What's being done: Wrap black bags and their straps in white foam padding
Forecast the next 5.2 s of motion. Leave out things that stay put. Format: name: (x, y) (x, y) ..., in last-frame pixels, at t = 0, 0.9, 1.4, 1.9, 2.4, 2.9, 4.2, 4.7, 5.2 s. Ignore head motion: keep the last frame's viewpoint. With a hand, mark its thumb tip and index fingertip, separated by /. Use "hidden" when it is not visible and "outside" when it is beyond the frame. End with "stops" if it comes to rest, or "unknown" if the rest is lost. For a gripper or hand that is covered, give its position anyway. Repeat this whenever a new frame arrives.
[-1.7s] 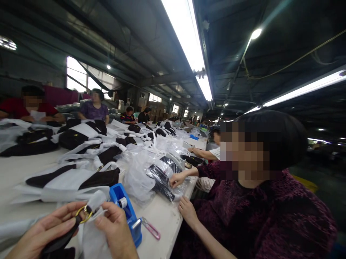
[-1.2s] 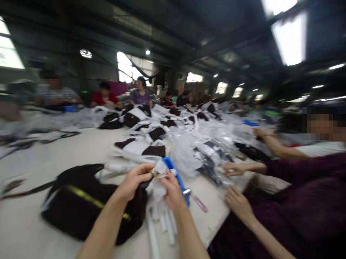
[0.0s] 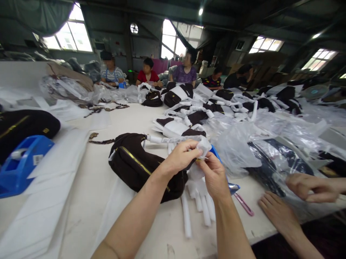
white foam wrapping strip: (201, 153) (198, 185) (196, 174) (197, 170) (198, 167) (199, 170) (199, 164) (198, 151) (191, 168)
left hand: (204, 153)/(202, 156) (194, 143)/(193, 141) (205, 149)/(202, 144) (201, 150)/(201, 155) (195, 155)/(194, 143) (198, 154)/(200, 157) (196, 149)/(200, 145) (196, 142)/(197, 147) (191, 138)/(192, 143)
right hand: (198, 158)/(198, 152) (195, 160)/(193, 161) (208, 146)/(197, 139) (200, 135)/(199, 135) (202, 132)/(202, 134) (195, 137)/(202, 146) (201, 155)/(199, 148) (197, 149)/(196, 152) (183, 147)/(179, 144)

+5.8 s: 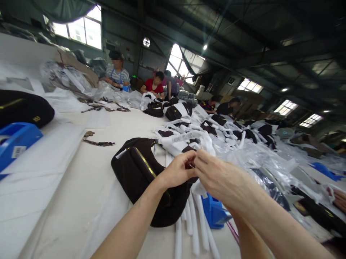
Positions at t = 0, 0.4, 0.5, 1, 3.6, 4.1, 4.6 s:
black bag with gold zipper: (148, 180) (149, 182) (149, 181) (147, 181) (151, 183) (152, 185) (153, 191)
white foam wrapping strip: (200, 187) (205, 208) (203, 205) (209, 214) (170, 153) (168, 174) (208, 189)
left hand: (205, 174)/(203, 165) (203, 181)/(203, 178) (203, 179)/(203, 178) (194, 174)/(200, 178) (200, 167)/(205, 164) (192, 177)/(200, 170) (200, 176)/(205, 171)
right hand: (201, 178)/(195, 188) (209, 180)/(206, 190) (208, 180)/(205, 192) (209, 189)/(198, 192) (202, 171)/(185, 167) (186, 206)/(173, 193) (201, 211)/(185, 207)

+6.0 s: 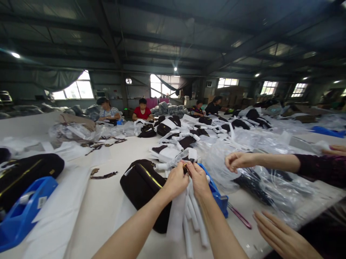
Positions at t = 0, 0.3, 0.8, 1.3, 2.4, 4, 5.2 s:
white foam wrapping strip: (177, 212) (175, 208) (159, 189) (171, 189) (173, 204) (175, 202) (166, 198)
left hand: (186, 174)/(187, 168) (184, 175)/(180, 176) (181, 173)/(181, 164) (186, 171)/(185, 171) (186, 171)/(186, 167) (178, 165)/(180, 164) (176, 158)/(176, 159)

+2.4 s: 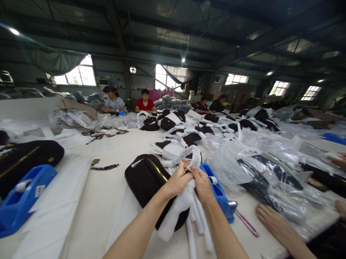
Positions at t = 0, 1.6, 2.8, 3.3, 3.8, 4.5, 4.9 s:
white foam wrapping strip: (177, 206) (180, 204) (172, 202) (167, 196) (165, 200) (166, 201) (166, 203)
left hand: (193, 172)/(193, 167) (185, 165)/(187, 163) (186, 157)/(184, 159) (172, 150)/(175, 155) (174, 152)/(176, 157) (176, 153)/(179, 158) (178, 154)/(179, 159)
right hand: (190, 166)/(184, 164) (183, 161)/(184, 160) (177, 170)/(178, 173) unknown

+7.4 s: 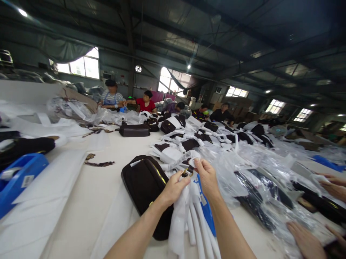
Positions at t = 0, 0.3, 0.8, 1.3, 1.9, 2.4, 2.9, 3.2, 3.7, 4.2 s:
black bag with gold zipper: (150, 194) (148, 194) (148, 193) (151, 192) (155, 189) stops
white foam wrapping strip: (180, 216) (181, 211) (181, 216) (183, 215) (193, 189) (195, 191) (197, 198) (200, 205) (198, 203) (194, 202)
left hand: (190, 178)/(191, 176) (189, 175)/(191, 175) (188, 180)/(188, 178) (193, 169)/(192, 179) (191, 169)/(187, 175) (191, 173)/(191, 176) (192, 174)/(192, 175) (189, 175)/(190, 176) (190, 174)/(186, 179) (188, 181)/(186, 183)
right hand: (195, 160)/(192, 166) (190, 162)/(192, 171) (189, 172)/(192, 177) (187, 183)/(191, 176) (189, 181)/(192, 173) (191, 183)/(192, 174) (193, 184)/(193, 175) (194, 186)/(191, 175) (194, 186)/(193, 178) (191, 187)/(189, 181)

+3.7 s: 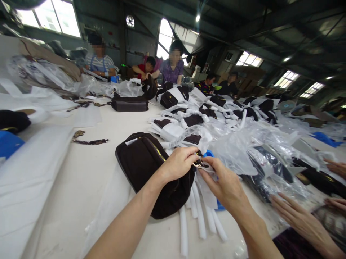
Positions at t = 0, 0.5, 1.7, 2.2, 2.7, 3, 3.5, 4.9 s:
white foam wrapping strip: (207, 189) (202, 188) (200, 183) (200, 181) (200, 180) (200, 183) (200, 183) (210, 194)
left hand: (199, 157)/(193, 163) (197, 166)/(194, 168) (201, 165)/(200, 160) (198, 165)/(205, 154) (200, 164)/(207, 161) (199, 166)/(205, 163) (202, 168)/(204, 162) (207, 171)/(209, 170)

